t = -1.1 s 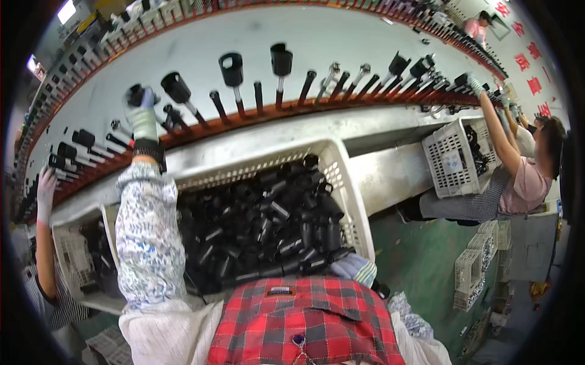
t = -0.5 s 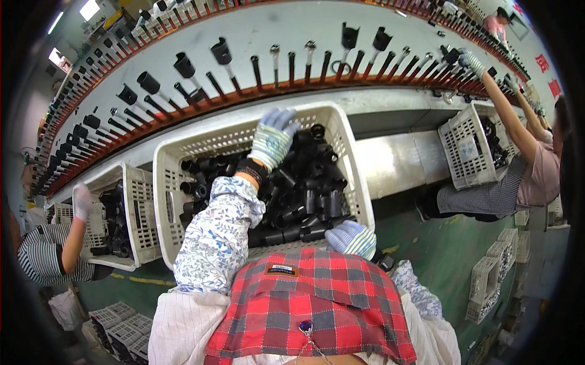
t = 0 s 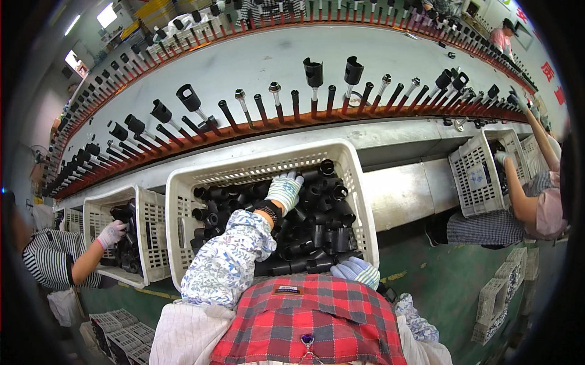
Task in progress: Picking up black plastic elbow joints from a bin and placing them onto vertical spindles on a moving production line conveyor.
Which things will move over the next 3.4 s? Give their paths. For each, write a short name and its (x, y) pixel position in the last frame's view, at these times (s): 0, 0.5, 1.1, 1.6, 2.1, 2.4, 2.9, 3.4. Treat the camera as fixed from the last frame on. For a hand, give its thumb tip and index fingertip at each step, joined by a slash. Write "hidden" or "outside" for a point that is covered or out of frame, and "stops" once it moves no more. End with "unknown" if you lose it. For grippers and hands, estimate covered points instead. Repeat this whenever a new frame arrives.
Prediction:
black plastic elbow joint: hidden (251, 76) (242, 78) (273, 78) stops
black plastic elbow joint: hidden hidden hidden hidden (339, 77) (329, 69) (321, 71) (305, 80)
left hand: (296, 198)/(299, 180) (256, 77)/(245, 72) (244, 84)/(221, 79) (361, 192)/(364, 174) (376, 81)/(368, 78) (365, 76)/(351, 73) (377, 94)/(373, 76) (380, 176)/(376, 175)
right hand: (337, 279)/(335, 269) (369, 265)/(367, 256) (403, 250)/(403, 238) (419, 242)/(417, 231) (435, 232)/(433, 224) (441, 228)/(440, 220) (462, 212)/(462, 201) (461, 208)/(460, 201)

